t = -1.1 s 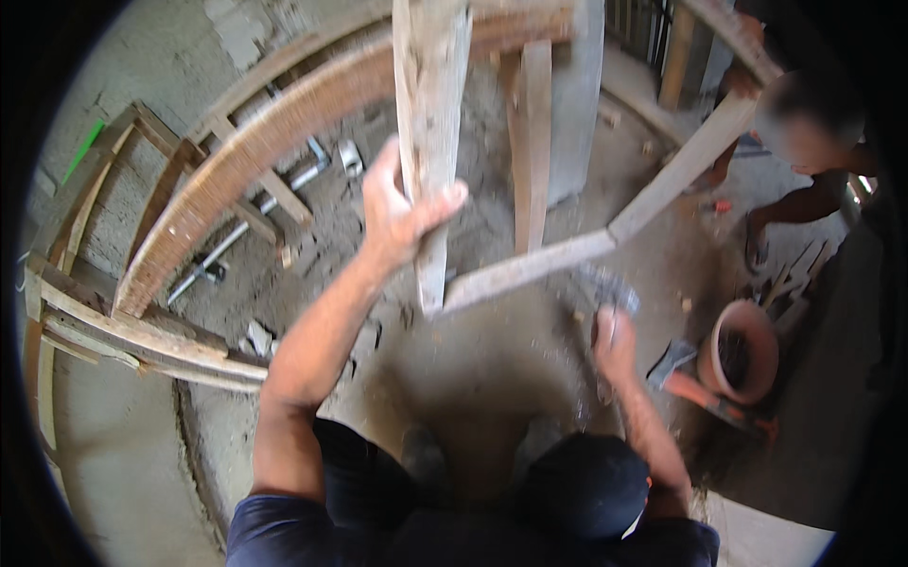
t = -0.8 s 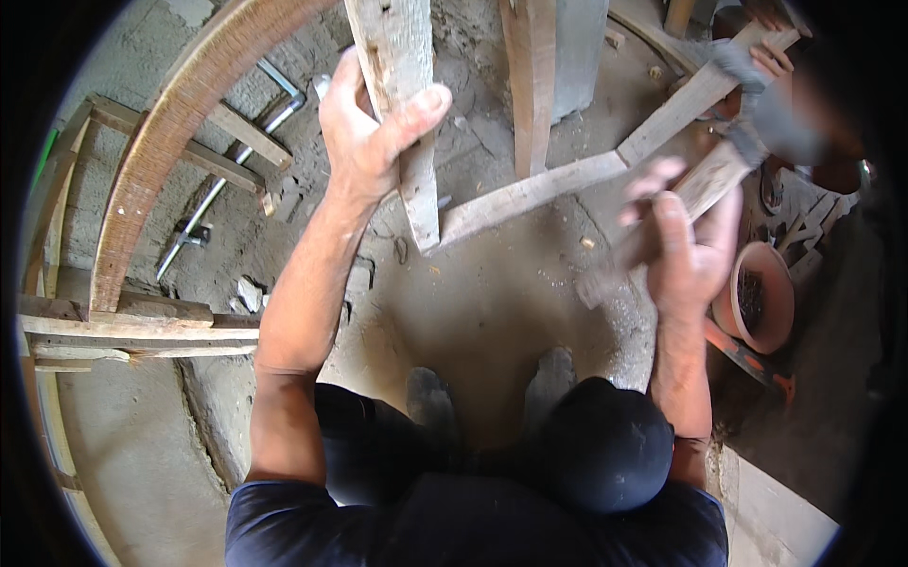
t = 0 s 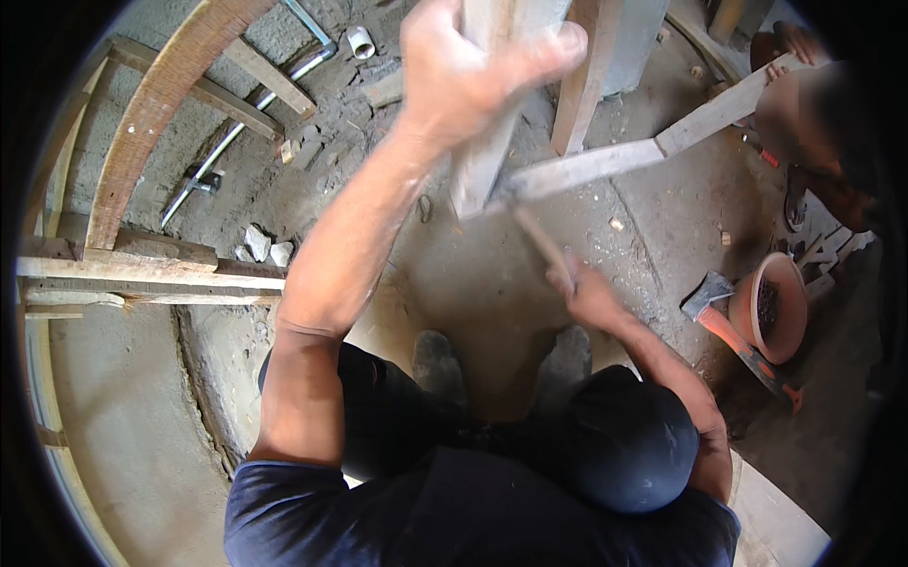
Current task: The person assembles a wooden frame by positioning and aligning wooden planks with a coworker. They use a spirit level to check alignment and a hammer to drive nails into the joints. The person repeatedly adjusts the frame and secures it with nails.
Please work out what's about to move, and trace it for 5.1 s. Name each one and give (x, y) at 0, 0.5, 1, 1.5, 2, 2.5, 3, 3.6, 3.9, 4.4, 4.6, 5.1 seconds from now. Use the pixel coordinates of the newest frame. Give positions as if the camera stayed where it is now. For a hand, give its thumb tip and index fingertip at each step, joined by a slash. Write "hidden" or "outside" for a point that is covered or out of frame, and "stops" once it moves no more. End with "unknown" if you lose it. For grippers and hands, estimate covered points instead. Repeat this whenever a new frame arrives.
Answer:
claw hammer with wooden handle: (539, 235) (539, 236) (535, 238) (627, 233) (670, 242) (742, 196) (879, 240) (841, 191) (718, 210) (777, 196) (728, 209) (683, 251)
U-shaped pale wooden frame: (497, 99) (490, 126) (484, 128) outside outside outside outside outside outside outside outside outside
short wooden cross plank: (579, 170) (570, 176) (570, 174) (584, 174) (613, 174) (664, 194) (675, 187) (676, 181) (672, 188) (680, 181) (694, 180) (726, 187)
left hand: (554, 56)/outside (561, 38)/outside (568, 26)/outside (532, 24)/outside (552, 43)/outside (605, 52)/(558, 15) (624, 68)/(577, 22) (609, 65)/(560, 22) (626, 65)/(571, 17) (617, 59)/(569, 15) (638, 41)/outside (631, 74)/(592, 19)
right hand: (565, 265)/(574, 246) (580, 264)/(585, 247) (563, 268)/(572, 257) (610, 275)/(617, 272) (642, 278)/(645, 274) (710, 233)/(722, 227) (829, 209)/(841, 212) (793, 201)/(807, 202) (705, 231)/(711, 235) (736, 220)/(746, 225) (707, 239)/(711, 244) (656, 291)/(666, 292)

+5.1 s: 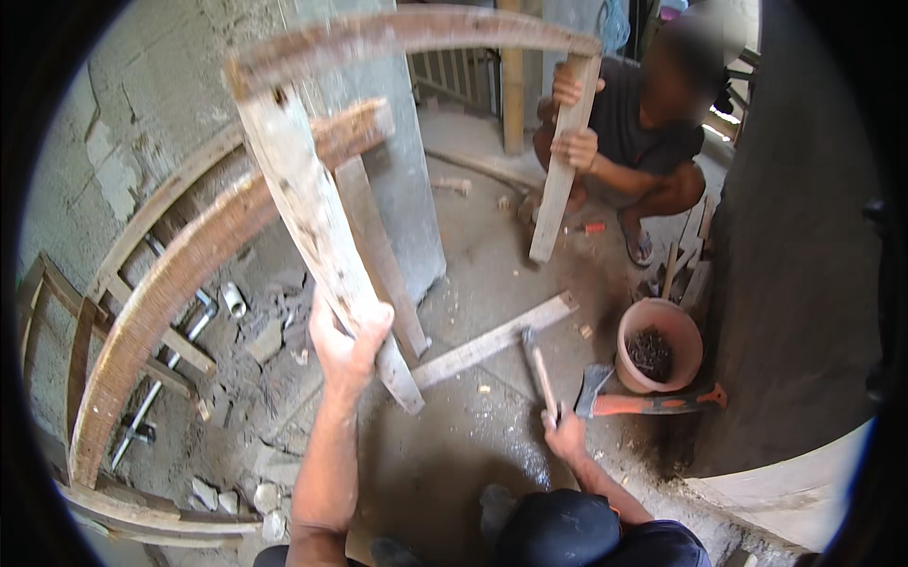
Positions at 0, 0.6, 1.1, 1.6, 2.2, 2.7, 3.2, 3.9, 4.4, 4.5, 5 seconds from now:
claw hammer with wooden handle: (542, 376) (515, 426) (494, 458) stops
U-shaped pale wooden frame: (298, 177) (417, 136) (414, 163) (429, 168) (401, 167) (436, 188) (472, 184) (442, 176) (433, 167) (435, 170) (467, 183)
left hand: (382, 313)/(351, 272) (427, 354)/(397, 319) (434, 362)/(403, 328) (435, 367)/(403, 332) (436, 371)/(405, 340) (456, 387)/(421, 346) (458, 389)/(423, 351) (450, 383)/(417, 347) stops
right hand: (546, 416)/(557, 410) (514, 464)/(529, 457) (499, 492)/(515, 486) (499, 496)/(514, 487) (498, 478)/(505, 479) (528, 393)/(532, 385) (479, 391)/(485, 376) (483, 398)/(491, 385) (487, 399)/(493, 386) (488, 398)/(495, 386) (635, 174)/(633, 171)

